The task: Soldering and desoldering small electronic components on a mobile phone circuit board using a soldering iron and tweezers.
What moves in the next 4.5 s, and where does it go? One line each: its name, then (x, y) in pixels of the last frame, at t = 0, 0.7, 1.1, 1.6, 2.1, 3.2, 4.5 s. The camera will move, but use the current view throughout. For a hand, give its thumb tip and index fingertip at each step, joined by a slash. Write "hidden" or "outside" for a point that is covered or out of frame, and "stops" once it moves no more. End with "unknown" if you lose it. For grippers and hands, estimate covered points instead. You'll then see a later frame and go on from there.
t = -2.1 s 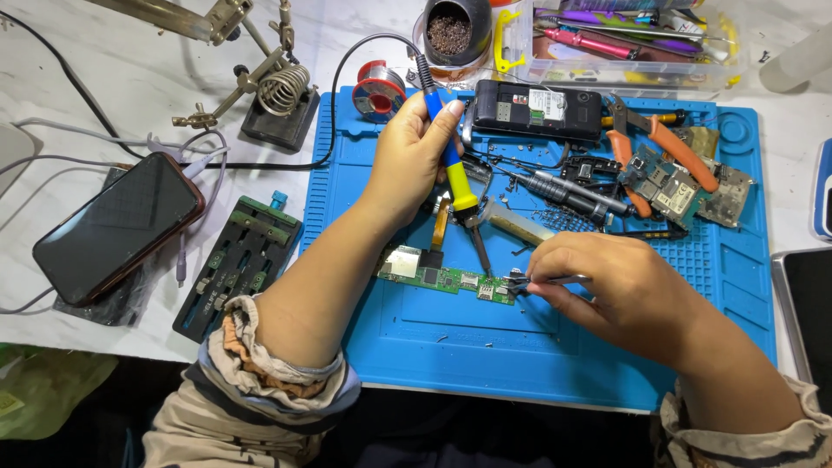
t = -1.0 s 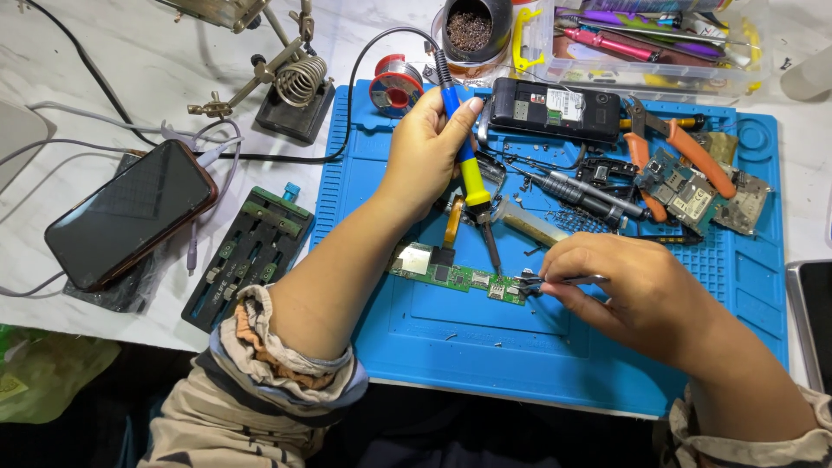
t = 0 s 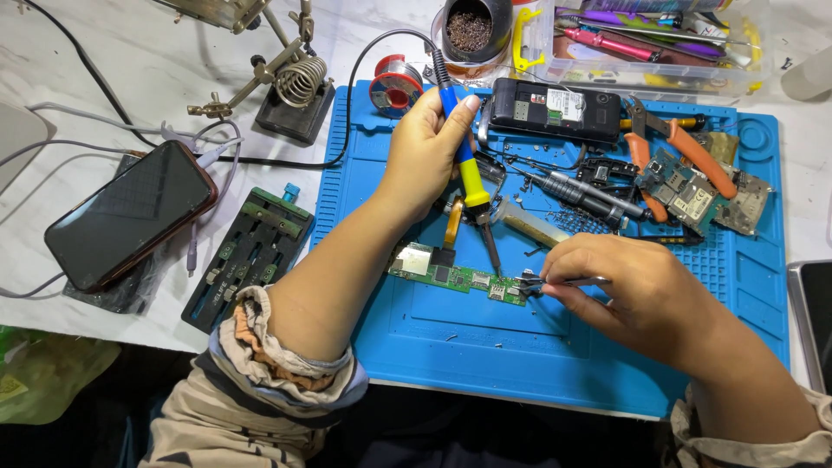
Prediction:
metal tweezers: (564, 282) (565, 283) (566, 281) (564, 284) (571, 285) (543, 294) (545, 294)
left hand: (473, 100)/(468, 120) (473, 101)/(469, 118) (469, 97)/(465, 117) (471, 95)/(468, 108) (466, 89)/(470, 99) (478, 98)/(475, 112) (476, 102)/(474, 115)
right hand: (547, 291)/(548, 284) (547, 294)/(550, 284) (552, 292)/(549, 283) (550, 294)/(546, 284) (554, 287)/(560, 279) (534, 300)/(538, 294) (532, 300)/(536, 294)

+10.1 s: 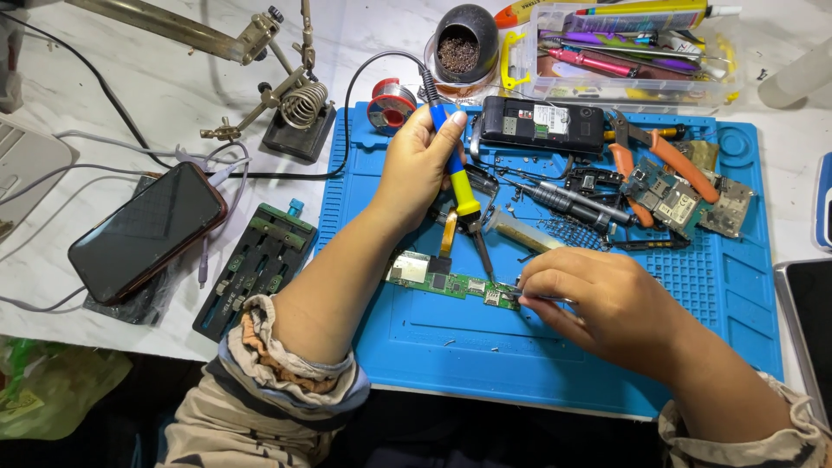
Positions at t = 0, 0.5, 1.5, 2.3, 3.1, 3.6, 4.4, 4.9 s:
blue and yellow soldering iron: (459, 178) (462, 178) (462, 180) (460, 178) (460, 177) (456, 175) (442, 174) (443, 171)
metal tweezers: (536, 294) (536, 294) (536, 294) (536, 294) (537, 295) (538, 294) (549, 280) (554, 285)
left hand: (461, 116)/(458, 132) (463, 118)/(460, 133) (466, 119)/(460, 135) (462, 115)/(459, 133) (462, 117)/(458, 133) (455, 109)/(455, 130) (428, 96)/(438, 120) (423, 101)/(436, 121)
right hand: (525, 303)/(527, 297) (525, 303)/(529, 297) (526, 305)/(529, 299) (527, 305)/(529, 298) (528, 306)/(530, 300) (528, 294)/(523, 297) (529, 286)/(529, 283) (534, 292)/(529, 292)

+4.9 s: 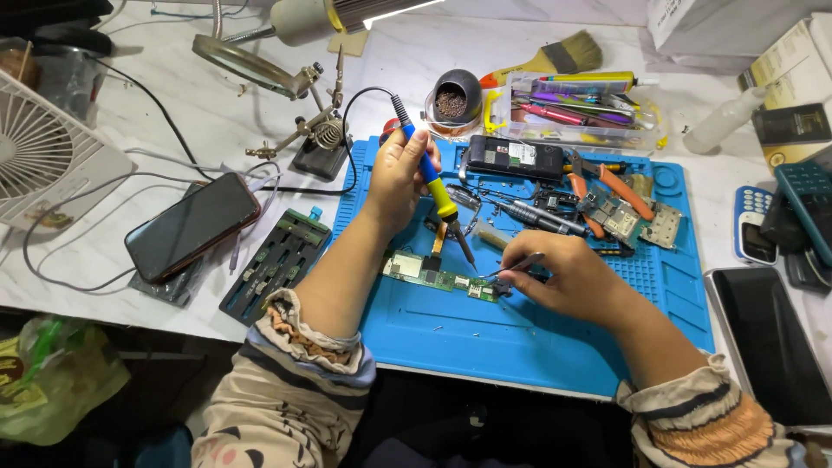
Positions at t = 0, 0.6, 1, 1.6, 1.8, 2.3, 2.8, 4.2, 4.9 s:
blue and yellow soldering iron: (434, 183) (434, 180) (438, 184) (436, 183) (425, 174) (423, 169) (424, 173) (445, 189) (446, 189)
metal tweezers: (517, 266) (519, 259) (513, 264) (504, 258) (497, 260) (485, 280) (505, 292) stops
left hand: (421, 129)/(430, 146) (422, 126)/(429, 142) (431, 131)/(436, 151) (425, 128)/(434, 148) (408, 119)/(416, 138) (396, 116)/(411, 132) (411, 121)/(419, 137) (449, 141)/(451, 164) (445, 138)/(447, 161)
right hand: (502, 273)/(498, 272) (512, 269)/(506, 260) (504, 274)/(501, 269) (492, 258)/(486, 259) (488, 261)/(482, 259) (480, 280)/(478, 284) (491, 298)/(501, 293) (491, 289)/(498, 288) (493, 288)/(500, 288)

